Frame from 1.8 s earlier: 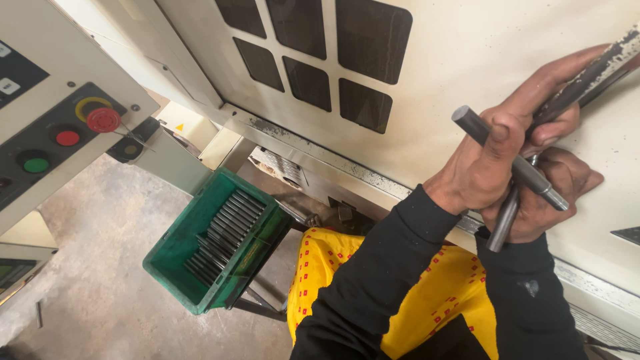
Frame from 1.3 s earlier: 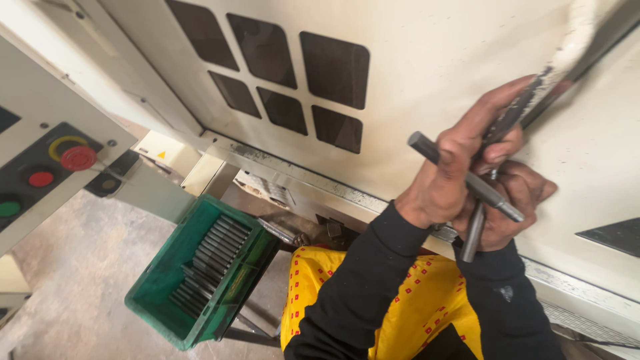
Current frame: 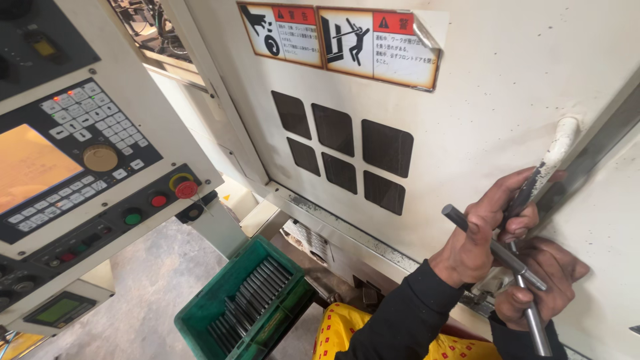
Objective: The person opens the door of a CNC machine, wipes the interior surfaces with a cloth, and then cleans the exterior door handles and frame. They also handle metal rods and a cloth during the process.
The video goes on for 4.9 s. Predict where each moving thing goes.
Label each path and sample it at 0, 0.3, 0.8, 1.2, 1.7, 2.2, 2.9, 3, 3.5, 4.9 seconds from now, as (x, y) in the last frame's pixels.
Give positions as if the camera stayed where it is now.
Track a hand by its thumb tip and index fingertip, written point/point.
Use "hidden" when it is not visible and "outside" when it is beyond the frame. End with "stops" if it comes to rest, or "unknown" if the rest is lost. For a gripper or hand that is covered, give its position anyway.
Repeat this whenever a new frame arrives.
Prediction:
shiny steel rod: (527, 305) (525, 303) (534, 306) (536, 304) (525, 294) (523, 279) (521, 276) (521, 278) (522, 282) (521, 294)
left hand: (469, 218)/(542, 169) (471, 221)/(543, 169) (485, 223)/(549, 175) (525, 223)/(540, 173) (477, 217)/(538, 175) (483, 207)/(532, 179) (488, 207)/(531, 178) (490, 207)/(530, 178) (494, 211)/(539, 180) (497, 218)/(545, 176)
right hand: (528, 284)/(505, 255) (523, 280)/(504, 253) (533, 275)/(505, 252) (527, 265)/(510, 246) (512, 260)/(511, 242) (509, 244)/(505, 233) (506, 245)/(506, 232) (506, 245)/(505, 230) (510, 253)/(509, 241) (503, 254)/(508, 253)

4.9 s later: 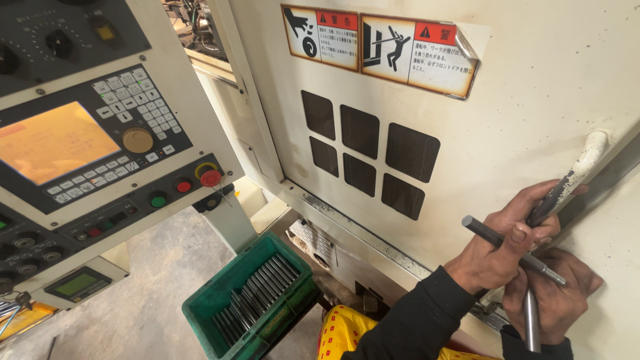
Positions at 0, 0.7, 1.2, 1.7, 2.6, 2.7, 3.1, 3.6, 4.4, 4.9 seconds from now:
dark steel rod with machined tip: (514, 251) (513, 252) (514, 254) (517, 251) (498, 253) (496, 252) (493, 256) (486, 259) stops
shiny steel rod: (530, 307) (529, 308) (530, 309) (532, 305) (522, 313) (523, 315) (519, 316) stops
left hand: (517, 226)/(563, 191) (520, 229)/(565, 191) (520, 229)/(567, 193) (522, 227)/(567, 185) (485, 227)/(559, 194) (483, 226)/(559, 195) (512, 235)/(555, 196) (528, 256)/(545, 194) (530, 249)/(544, 190) (525, 245)/(543, 189)
right hand: (514, 266)/(518, 267) (513, 266)/(519, 266) (512, 265)/(519, 267) (515, 261)/(523, 265) (498, 273)/(506, 266) (498, 274)/(506, 267) (497, 280)/(501, 272) (497, 283)/(498, 270) (495, 277)/(500, 272) (496, 274)/(500, 268)

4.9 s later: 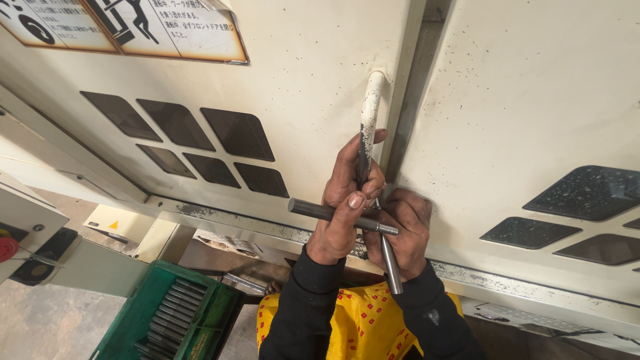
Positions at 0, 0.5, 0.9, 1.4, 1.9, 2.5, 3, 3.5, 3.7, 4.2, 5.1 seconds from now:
left hand: (361, 194)/(371, 130) (368, 196)/(371, 129) (369, 205)/(369, 130) (362, 206)/(372, 130) (361, 207)/(375, 131) (361, 208)/(377, 132) (367, 205)/(376, 134) (376, 201)/(370, 131) (382, 199)/(374, 130) (379, 204)/(375, 134) (381, 205)/(376, 133)

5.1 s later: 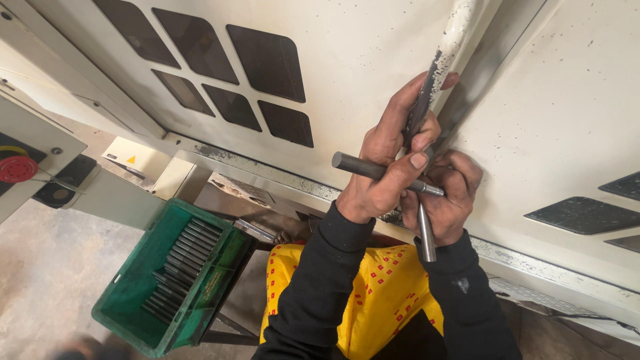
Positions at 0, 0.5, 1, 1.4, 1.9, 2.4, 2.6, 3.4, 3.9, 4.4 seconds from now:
dark steel rod with machined tip: (388, 175) (389, 176) (380, 172) (389, 170) (405, 163) (407, 166) (404, 170) (389, 183) stops
shiny steel rod: (423, 218) (423, 218) (423, 219) (424, 216) (431, 210) (430, 207) (425, 211) (416, 218) stops
left hand: (421, 165)/(429, 79) (424, 163)/(430, 80) (419, 159)/(427, 79) (421, 148)/(435, 79) (426, 141)/(442, 75) (432, 137)/(438, 75) (429, 144)/(433, 78) (395, 165)/(424, 77) stops
right hand: (401, 185)/(407, 175) (403, 186)/(408, 172) (401, 188)/(405, 179) (404, 188)/(416, 175) (405, 180)/(421, 164) (410, 174)/(421, 162) (413, 176)/(427, 162) (398, 183)/(408, 183) (395, 183)/(403, 182) (394, 182)/(400, 179)

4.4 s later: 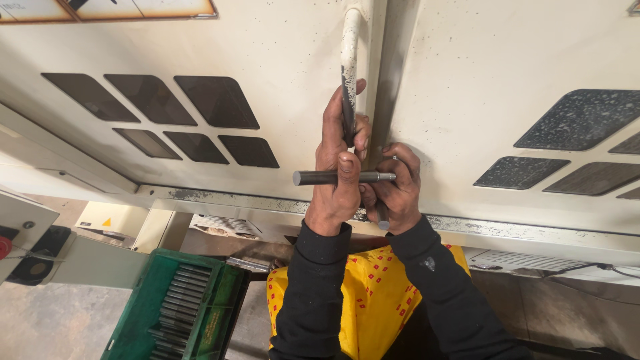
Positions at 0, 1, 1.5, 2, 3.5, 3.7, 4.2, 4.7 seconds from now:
dark steel rod with machined tip: (344, 177) (345, 177) (346, 178) (346, 176) (333, 188) (333, 187) (339, 183) (340, 182)
shiny steel rod: (384, 205) (388, 203) (392, 206) (392, 203) (375, 214) (373, 215) (380, 211) (383, 211)
left hand: (342, 160)/(353, 83) (344, 158)/(353, 85) (343, 160)/(356, 83) (342, 157)/(357, 82) (326, 175)/(339, 99) (321, 174)/(333, 96) (331, 169)/(344, 93) (338, 168)/(347, 92)
right hand: (357, 181)/(363, 177) (358, 182)/(365, 179) (361, 186)/(365, 180) (361, 183)/(368, 181) (350, 196)/(356, 189) (347, 196)/(354, 189) (352, 193)/(358, 190) (352, 193)/(357, 190)

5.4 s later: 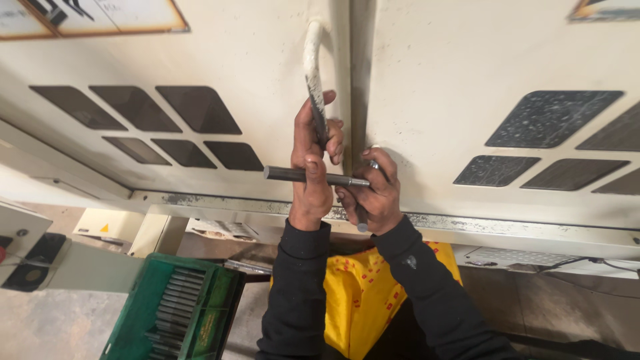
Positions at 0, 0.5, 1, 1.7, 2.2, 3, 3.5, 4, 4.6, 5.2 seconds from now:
dark steel rod with machined tip: (317, 177) (320, 179) (317, 184) (314, 189) stops
shiny steel rod: (364, 203) (369, 206) (367, 212) (362, 215) stops
left hand: (306, 161)/(324, 94) (312, 165)/(331, 97) (307, 174)/(328, 101) (297, 180)/(320, 111) stops
right hand: (340, 186)/(342, 182) (343, 186)/(345, 183) (343, 193)/(345, 190) (335, 200)/(340, 192) stops

